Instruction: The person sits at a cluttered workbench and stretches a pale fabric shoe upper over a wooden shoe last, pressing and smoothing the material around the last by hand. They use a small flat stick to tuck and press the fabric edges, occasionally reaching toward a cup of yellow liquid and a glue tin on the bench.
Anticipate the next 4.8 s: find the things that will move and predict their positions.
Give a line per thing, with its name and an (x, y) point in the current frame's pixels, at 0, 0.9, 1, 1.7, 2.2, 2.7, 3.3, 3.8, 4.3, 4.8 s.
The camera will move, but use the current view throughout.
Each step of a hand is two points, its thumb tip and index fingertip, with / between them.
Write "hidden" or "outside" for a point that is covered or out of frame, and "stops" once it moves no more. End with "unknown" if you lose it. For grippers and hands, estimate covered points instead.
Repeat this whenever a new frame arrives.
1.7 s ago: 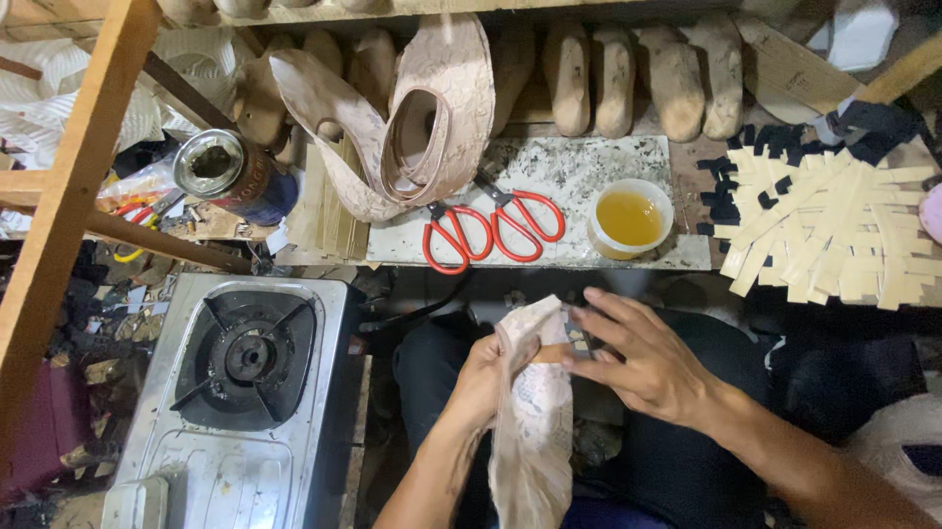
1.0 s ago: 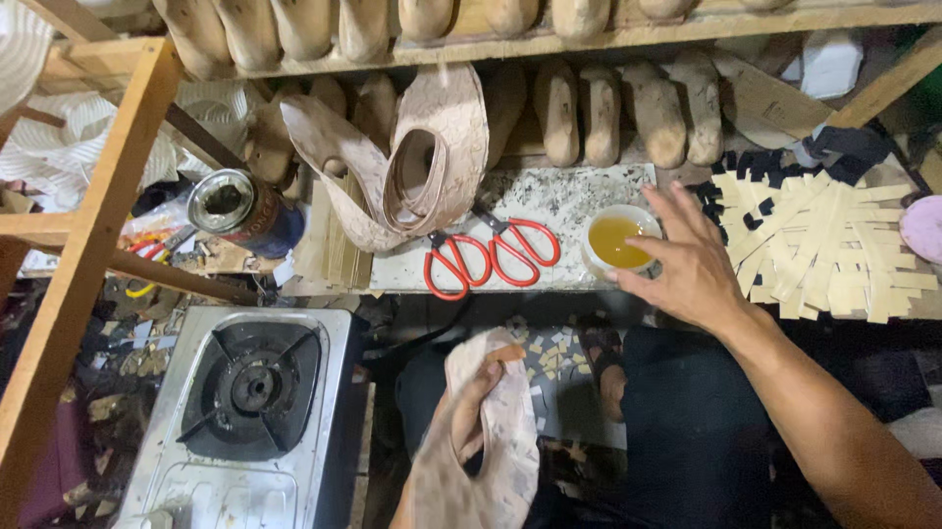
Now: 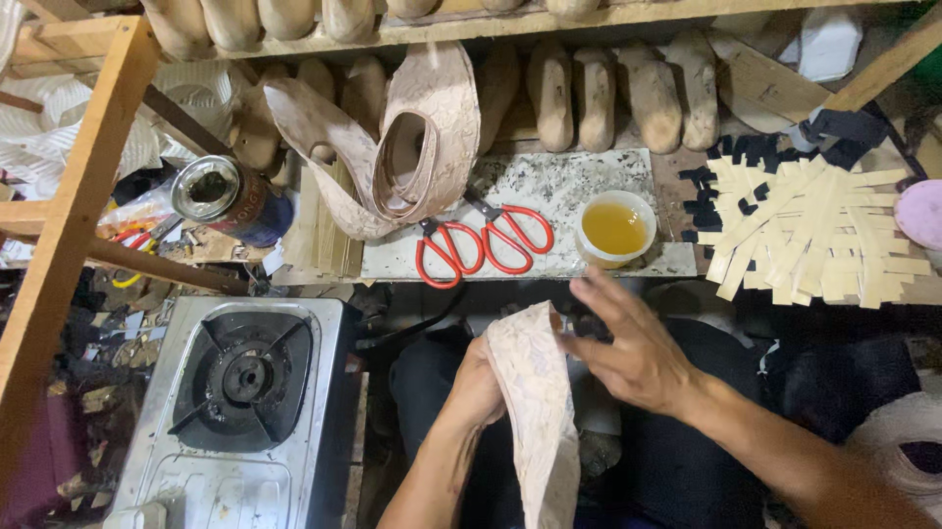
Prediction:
pale pink lace shoe upper: (536, 411) (466, 399) (457, 398) (524, 400) (509, 387) (514, 404) (512, 392) (509, 397) (518, 390) (487, 391)
left hand: (526, 342)/(543, 327) (469, 323)/(479, 312) (472, 325)/(481, 314) (516, 327)/(529, 308) (492, 318)/(498, 295) (503, 327)/(505, 311) (502, 322)/(502, 293) (509, 327)/(519, 305) (495, 317)/(508, 310) (509, 349)/(529, 352)
right hand: (591, 352)/(556, 339) (594, 277)/(608, 233) (601, 266)/(617, 237) (578, 351)/(544, 330) (578, 358)/(554, 350) (583, 290)/(590, 258) (586, 344)/(575, 319) (584, 355)/(552, 346) (564, 367)/(554, 319) (600, 278)/(612, 239)

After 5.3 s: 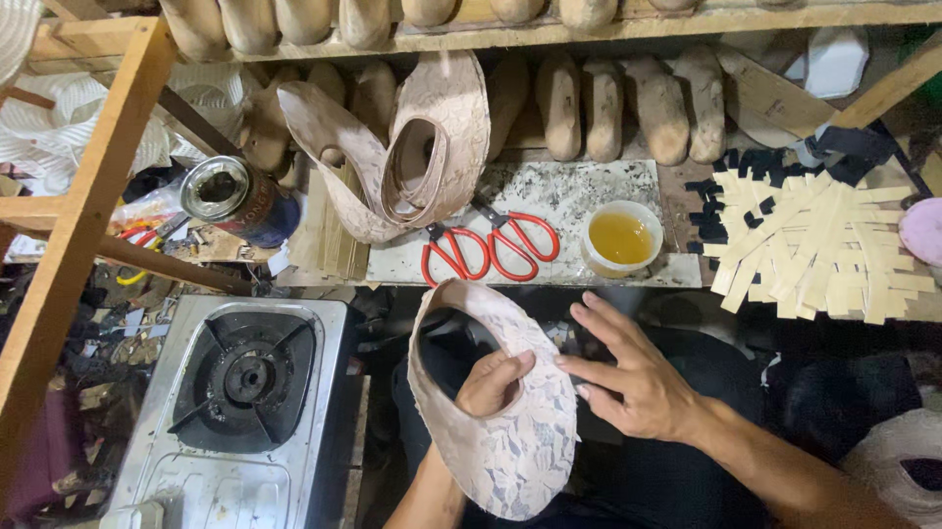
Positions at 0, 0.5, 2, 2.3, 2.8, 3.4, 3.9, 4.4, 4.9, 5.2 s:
pale pink lace shoe upper: (497, 400) (501, 404) (477, 402) (502, 413) (492, 406) (488, 424) (478, 422) (498, 440) (478, 428) (471, 423)
left hand: (525, 359)/(550, 361) (527, 364)/(550, 366) (512, 368)/(533, 376) (541, 383)/(564, 382) (531, 371)/(554, 373) (535, 389)/(558, 383) (528, 398)/(551, 382) (554, 425)/(576, 400) (531, 396)/(551, 383) (526, 389)/(546, 367)
right hand: (585, 388)/(560, 364) (603, 376)/(570, 364) (612, 363)/(601, 346) (598, 376)/(556, 363) (597, 383)/(574, 382) (595, 289)/(600, 262) (625, 334)/(621, 329) (598, 388)/(565, 385) (605, 396)/(583, 390) (601, 390)/(584, 386)

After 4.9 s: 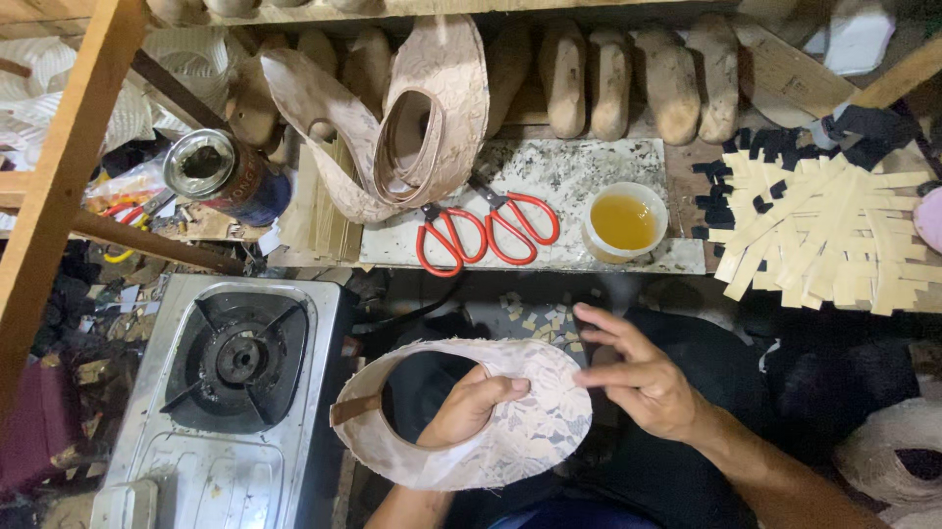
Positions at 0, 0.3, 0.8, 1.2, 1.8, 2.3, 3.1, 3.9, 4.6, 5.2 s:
pale pink lace shoe upper: (465, 414) (457, 410) (467, 413) (474, 397) (505, 397) (492, 397) (512, 402) (514, 386) (511, 381) (505, 389)
left hand: (521, 384)/(541, 370) (515, 377)/(537, 355) (472, 343)/(492, 342) (476, 341)/(491, 311) (520, 363)/(532, 305) (497, 348)/(506, 318) (524, 370)/(530, 315) (528, 348)/(539, 341) (523, 341)/(537, 334) (525, 363)/(531, 318)
right hand: (596, 385)/(574, 379) (593, 379)/(574, 376) (616, 316)/(605, 294) (605, 265)/(624, 235) (595, 315)/(571, 291) (620, 271)/(633, 241) (579, 329)/(550, 312) (572, 320)/(567, 276) (588, 335)/(583, 312) (589, 338)/(546, 317)

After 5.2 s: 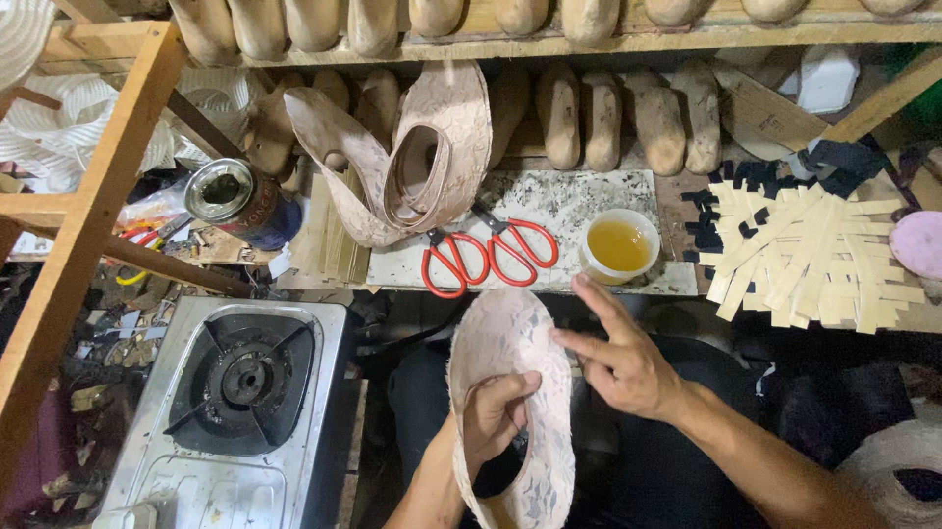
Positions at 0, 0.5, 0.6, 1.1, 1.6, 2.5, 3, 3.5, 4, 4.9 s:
pale pink lace shoe upper: (512, 406) (518, 406) (511, 398) (492, 385) (491, 379) (499, 369) (484, 373) (483, 375) (503, 371) (483, 388)
left hand: (531, 380)/(536, 337) (531, 362)/(539, 348) (517, 357)/(523, 338) (527, 373)/(540, 369) (518, 364)/(535, 368) (523, 353)/(538, 358) (526, 375)/(528, 392) (513, 366)/(529, 365) (542, 369)/(560, 368) (525, 373)/(538, 376)
right hand: (591, 356)/(550, 336) (590, 360)/(563, 355) (593, 367)/(563, 366) (595, 306)/(599, 269) (609, 320)/(616, 319) (594, 381)/(570, 374) (600, 325)/(603, 289) (608, 308)/(620, 295) (593, 371)/(565, 352) (615, 294)/(633, 268)

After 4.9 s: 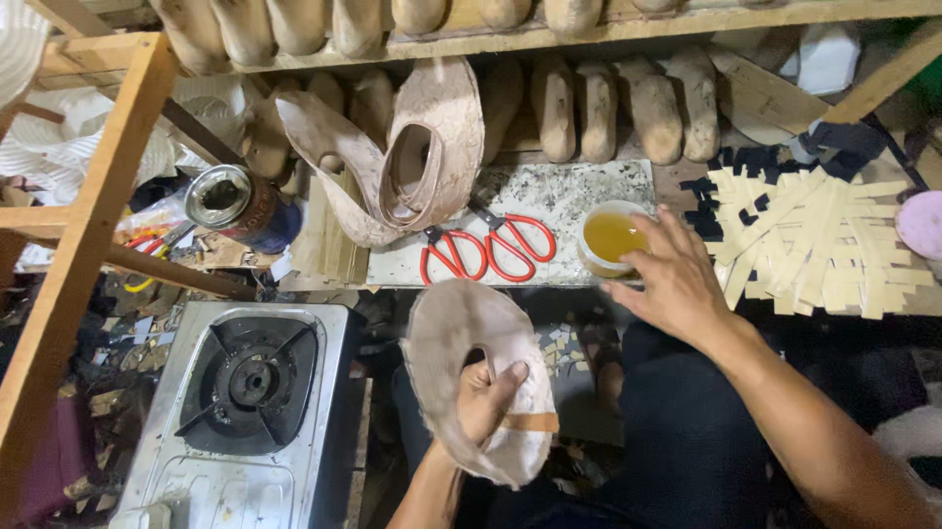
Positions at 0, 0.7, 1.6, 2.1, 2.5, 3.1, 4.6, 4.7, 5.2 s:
pale pink lace shoe upper: (480, 382) (511, 375) (506, 386) (460, 362) (534, 389) outside outside outside outside
left hand: (522, 367)/(535, 369) (532, 365)/(551, 360) (538, 373)/(553, 361) (536, 359)/(558, 355) (605, 410)/(614, 405) (555, 441)/(564, 429) (589, 458)/(599, 449) (609, 475)/(625, 468) (584, 461)/(588, 448)
right hand: (611, 285)/(629, 257) (583, 383)/(551, 359) (590, 395)/(567, 401) (606, 436)/(606, 382) (658, 474)/(702, 407) outside outside outside outside

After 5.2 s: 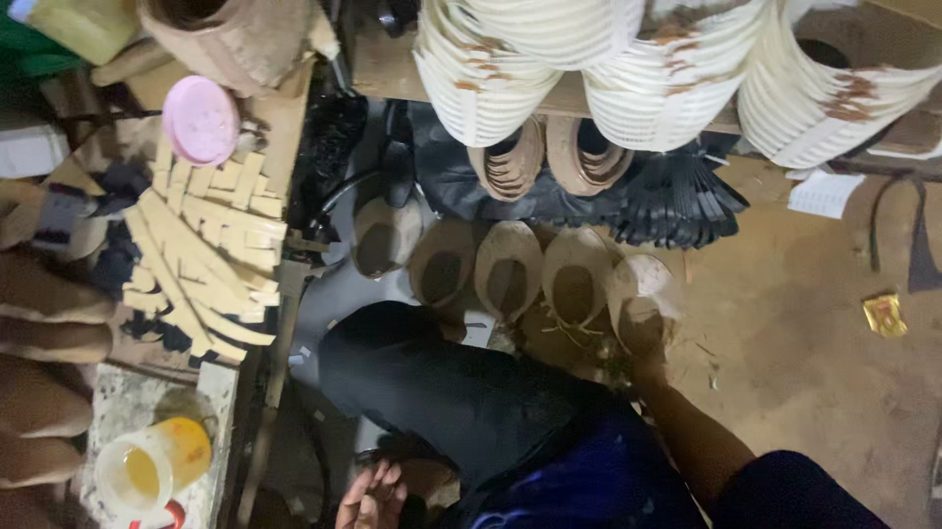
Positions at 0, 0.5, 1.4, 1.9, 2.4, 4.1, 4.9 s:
left hand: (361, 478)/(367, 452) (343, 515)/(350, 494) (366, 484)/(368, 469) (374, 487)/(378, 465) (366, 499)/(365, 482) outside outside
right hand: (605, 334)/(631, 302) (648, 337)/(695, 318) (654, 359)/(656, 345) (646, 302)/(704, 288) (657, 319)/(696, 299) unknown

